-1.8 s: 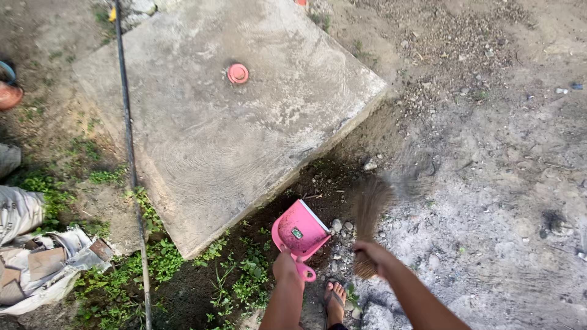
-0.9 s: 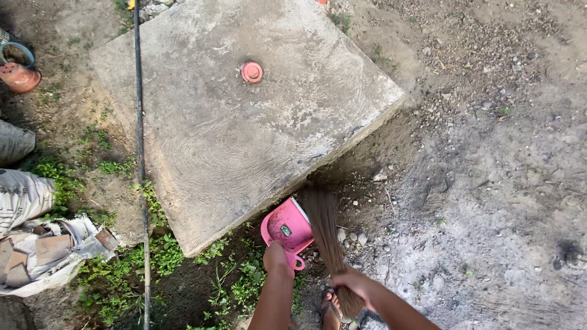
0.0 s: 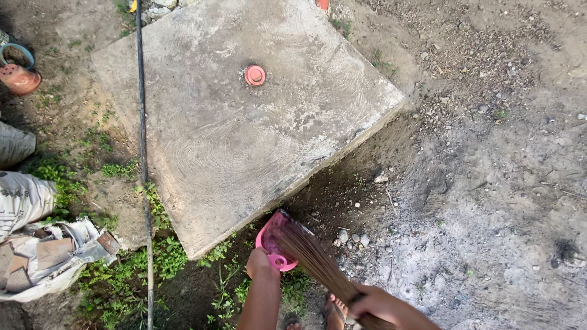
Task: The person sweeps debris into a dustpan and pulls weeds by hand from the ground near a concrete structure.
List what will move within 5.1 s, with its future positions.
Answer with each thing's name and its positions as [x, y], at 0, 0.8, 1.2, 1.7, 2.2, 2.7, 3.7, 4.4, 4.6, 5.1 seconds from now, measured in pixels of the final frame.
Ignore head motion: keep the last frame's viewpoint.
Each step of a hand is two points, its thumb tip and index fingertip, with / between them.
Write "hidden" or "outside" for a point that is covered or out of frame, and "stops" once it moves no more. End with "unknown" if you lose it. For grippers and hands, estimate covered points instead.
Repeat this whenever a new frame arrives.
pink long-handled dustpan: [274, 238] [288, 232] [281, 246] [286, 252] [361, 240] outside hidden hidden hidden hidden
brown stick broom: [323, 270] [323, 285] [327, 274] [344, 294] [427, 306] outside outside outside outside outside
left hand: [265, 253]/[265, 251] [275, 248]/[277, 249] [264, 257]/[265, 257] [264, 274]/[265, 272] [323, 275]/[324, 277] outside outside outside unknown
right hand: [353, 313]/[346, 287] outside/[354, 322] [324, 311]/[327, 302] outside/[353, 324] outside outside outside outside outside outside

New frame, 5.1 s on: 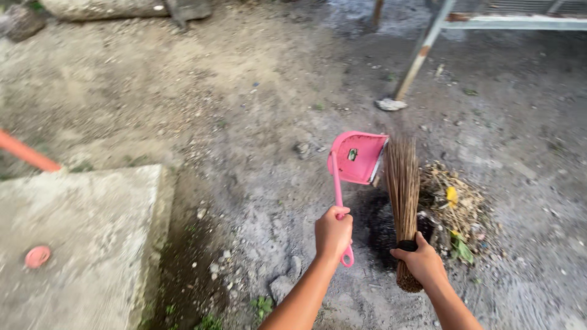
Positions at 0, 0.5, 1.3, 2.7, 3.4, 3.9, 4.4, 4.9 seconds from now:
pink long-handled dustpan: [356, 159] [255, 223] outside [233, 286] [258, 247] [276, 254] [283, 258] [278, 250]
brown stick broom: [405, 209] [314, 234] outside [169, 287] [222, 269] [233, 270] stops
left hand: [349, 216]/[349, 211] [245, 263]/[246, 271] outside [98, 303]/[95, 308] [135, 313]/[146, 308] [167, 323]/[153, 326] outside outside
right hand: [392, 252]/[414, 233] [307, 269]/[311, 256] outside [149, 319]/[128, 285] [175, 305]/[153, 293] [180, 304]/[161, 296] [184, 302]/[166, 290] [186, 299]/[172, 289]

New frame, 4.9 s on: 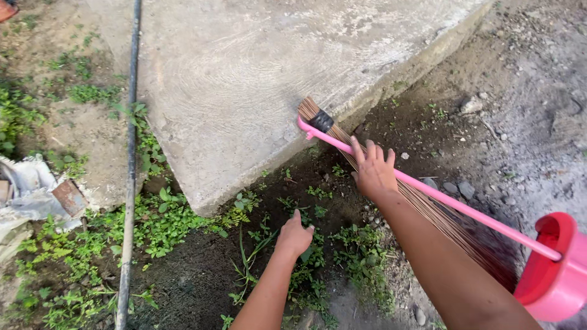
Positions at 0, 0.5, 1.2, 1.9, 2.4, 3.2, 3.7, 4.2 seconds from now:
pink long-handled dustpan: [550, 264] [539, 260] stops
brown stick broom: [413, 197] [391, 188] stops
left hand: [312, 227]/[293, 210] [337, 247]/[334, 217] [337, 269]/[336, 238] [295, 240]/[300, 208] [331, 258]/[339, 230] [365, 254]/[357, 210] [329, 256]/[339, 222] [309, 252]/[322, 224]
right hand: [356, 173]/[356, 139] [361, 232]/[357, 216] [349, 274]/[357, 245] [354, 265]/[354, 264] [386, 274]/[390, 270] [376, 234]/[379, 219] [364, 232]/[371, 233] [363, 261]/[362, 254]

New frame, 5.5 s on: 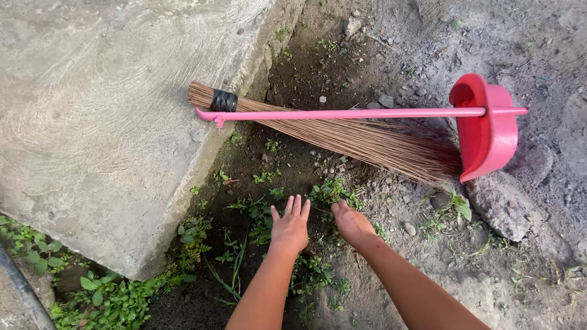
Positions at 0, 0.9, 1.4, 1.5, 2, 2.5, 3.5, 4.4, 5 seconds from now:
bunch of green weeds: hidden hidden hidden hidden [261, 242] [261, 242] [250, 236] [285, 236] [264, 221]
left hand: [296, 230]/[306, 199] [271, 254]/[274, 221] [286, 259]/[277, 225] [285, 264]/[280, 233] [244, 230]/[246, 205] [250, 247]/[241, 223] [254, 242]/[253, 241] [249, 238]/[238, 234] [252, 233]/[250, 244]
right hand: [352, 223]/[342, 212] [339, 225]/[336, 219] [323, 209]/[318, 193] [316, 206]/[313, 198] [313, 228]/[305, 224] [291, 256]/[266, 246] [277, 253]/[268, 246] [303, 244]/[303, 236] [283, 230]/[279, 223]

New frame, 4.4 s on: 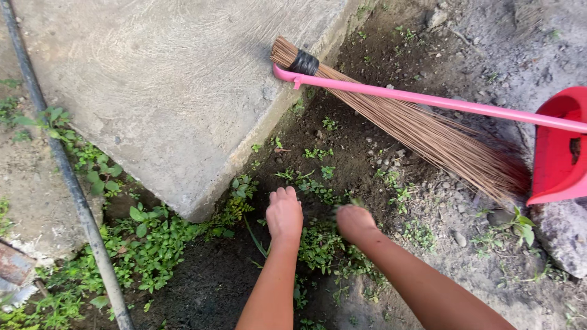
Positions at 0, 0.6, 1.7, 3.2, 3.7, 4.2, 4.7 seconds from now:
bunch of green weeds: [343, 207] [325, 187] [356, 195] [436, 239] [433, 219] [403, 186] [394, 189]
left hand: [300, 203]/[289, 196] [304, 198]/[298, 209] [325, 202]/[318, 205] [364, 221]/[366, 208] [367, 216]/[364, 191] [368, 220]/[362, 190] [353, 213]/[353, 186]
right hand: [347, 222]/[347, 215] [330, 205]/[326, 197] [356, 205]/[356, 202] [435, 252]/[434, 243] [427, 229]/[428, 223] [402, 198]/[386, 173] [399, 198]/[399, 188]

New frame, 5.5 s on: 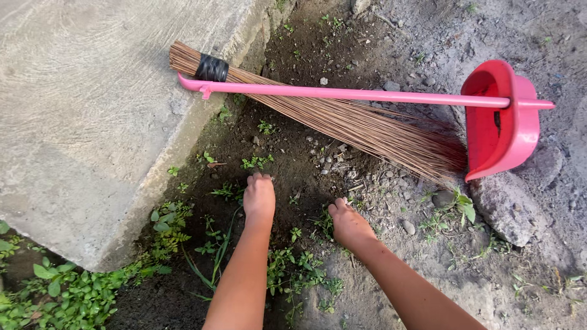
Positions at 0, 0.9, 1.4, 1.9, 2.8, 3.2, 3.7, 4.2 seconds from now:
bunch of green weeds: [328, 222] [298, 231] [290, 227] [248, 206] [229, 200] [230, 195] [245, 199] [258, 200]
left hand: [262, 186]/[261, 181] [276, 225]/[281, 221] [220, 207]/[231, 198] [194, 215]/[190, 187] [183, 233]/[179, 201] [187, 237]/[179, 200] [193, 234]/[183, 198] [197, 246]/[185, 211]
right hand: [348, 224]/[337, 213] [307, 243]/[303, 223] [302, 247]/[281, 235] [260, 223]/[247, 216] [234, 217]/[216, 207] [234, 202]/[237, 198] [260, 200]/[253, 192] [272, 199]/[270, 196]

